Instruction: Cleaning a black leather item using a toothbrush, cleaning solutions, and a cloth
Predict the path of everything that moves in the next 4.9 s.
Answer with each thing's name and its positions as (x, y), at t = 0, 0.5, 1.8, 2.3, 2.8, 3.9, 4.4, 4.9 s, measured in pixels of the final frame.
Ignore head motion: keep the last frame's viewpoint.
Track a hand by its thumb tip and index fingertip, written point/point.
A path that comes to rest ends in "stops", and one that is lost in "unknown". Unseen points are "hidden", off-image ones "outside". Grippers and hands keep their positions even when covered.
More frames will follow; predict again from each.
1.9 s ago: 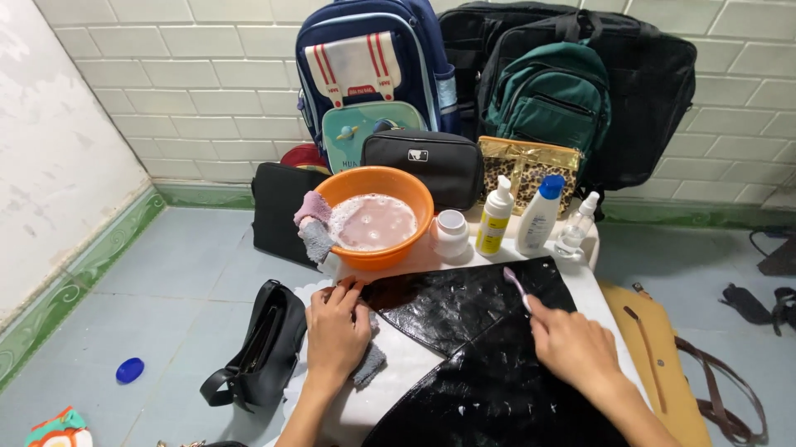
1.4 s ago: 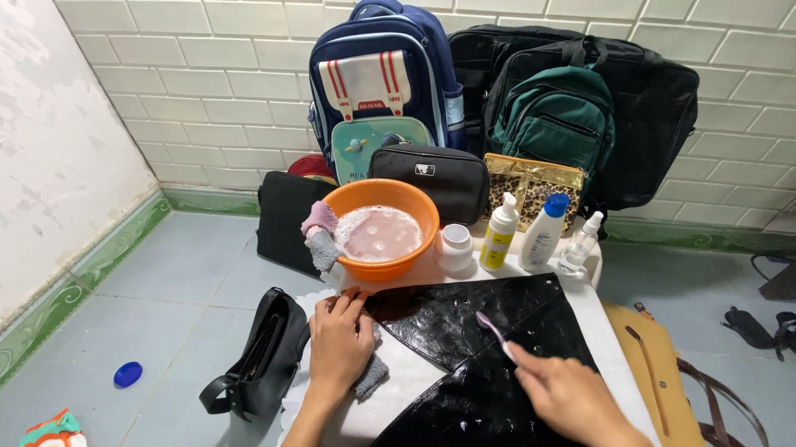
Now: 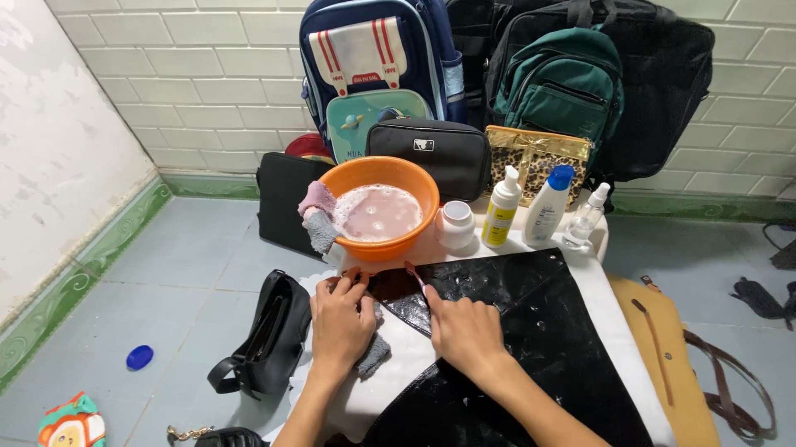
pink and white toothbrush: (419, 281) (427, 283) (531, 292) (556, 279) (563, 274) (484, 322) (478, 317) (488, 288)
right hand: (437, 319)/(427, 300) (442, 323)/(434, 297) (563, 333)/(545, 312) (577, 321)/(563, 300) (584, 319)/(572, 295) (526, 364)/(505, 337) (518, 362)/(493, 334) (512, 336)/(492, 308)

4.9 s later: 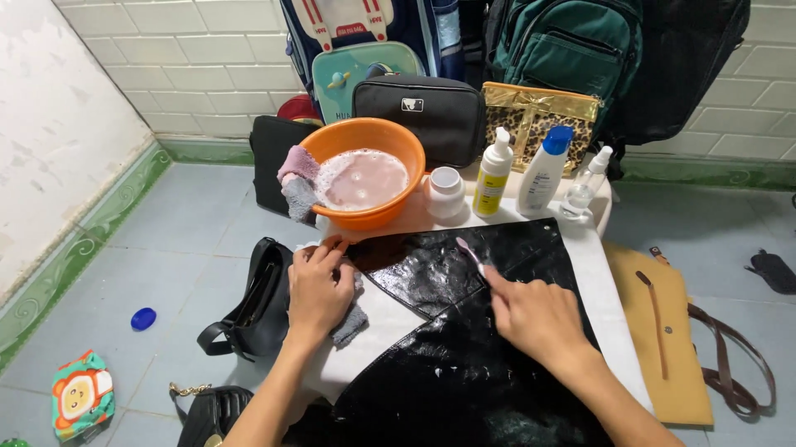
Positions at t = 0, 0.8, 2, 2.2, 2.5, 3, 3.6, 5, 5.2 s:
pink and white toothbrush: (474, 258) (387, 254) (528, 268) (463, 318) (471, 318) (549, 261) (554, 254) (508, 262) (521, 270)
right hand: (496, 309)/(477, 279) (397, 300)/(396, 266) (540, 322)/(521, 293) (509, 354)/(486, 331) (515, 355)/(495, 330) (565, 310)/(547, 285) (567, 299)/(556, 275) (546, 301)/(535, 282) (547, 324)/(539, 291)

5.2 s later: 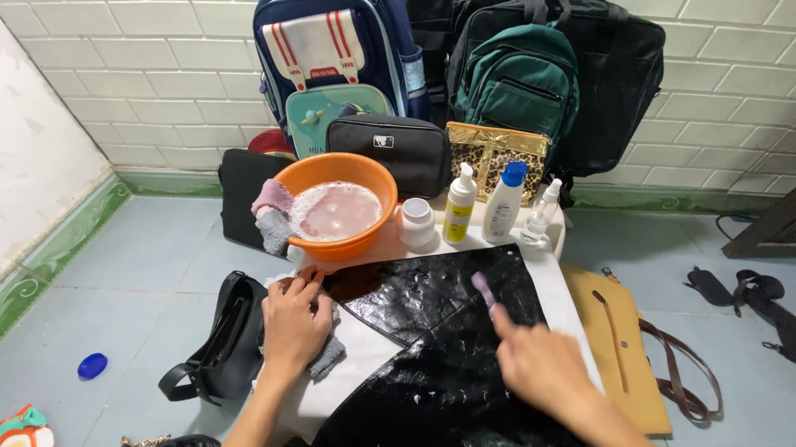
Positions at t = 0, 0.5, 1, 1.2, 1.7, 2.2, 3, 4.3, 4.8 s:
pink and white toothbrush: (486, 294) (517, 274) (454, 292) (484, 269) (337, 307) (428, 291) (488, 336) (444, 293) (360, 294)
right hand: (512, 345)/(504, 313) (520, 321)/(522, 292) (472, 338)/(474, 304) (475, 316)/(483, 293) (353, 356)/(353, 315) (438, 348)/(437, 312) (527, 386)/(506, 357) (467, 347)/(445, 320) (383, 336)/(376, 312)

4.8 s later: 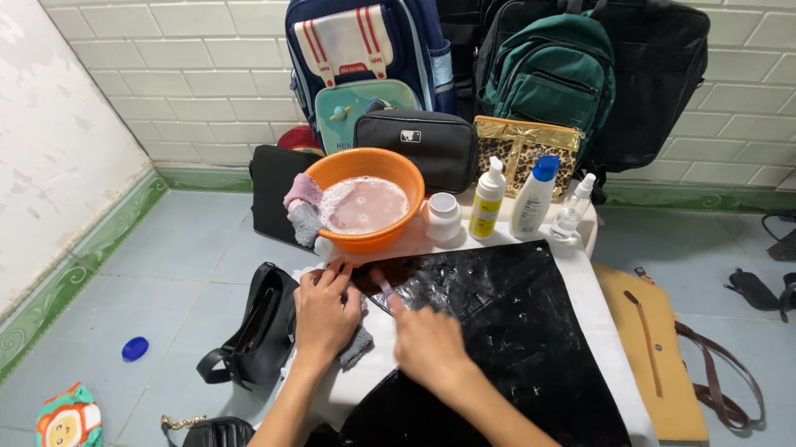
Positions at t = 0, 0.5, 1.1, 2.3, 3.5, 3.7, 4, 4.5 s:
pink and white toothbrush: (386, 288) (415, 273) (369, 301) (551, 308) (549, 265) (550, 264) (526, 264) (450, 279)
right hand: (407, 330)/(400, 306) (427, 322)/(423, 288) (395, 336)/(385, 301) (579, 377)/(558, 332) (563, 320)/(547, 265) (557, 312)/(550, 281) (525, 317)/(526, 285) (467, 326)/(461, 294)

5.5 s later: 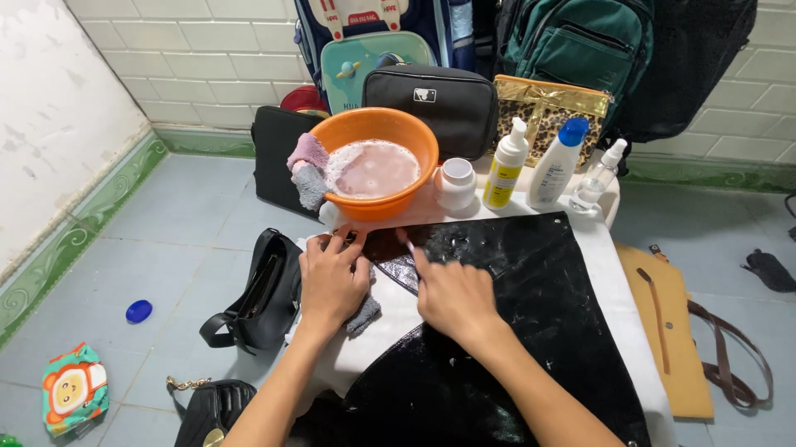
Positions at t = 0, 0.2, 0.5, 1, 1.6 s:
pink and white toothbrush: (409, 245) (382, 256) (403, 269) (496, 261) (471, 266)
right hand: (426, 287)/(417, 267) (411, 294)/(398, 264) (435, 304)/(424, 272) (532, 315)/(498, 277) (510, 311)/(481, 285)

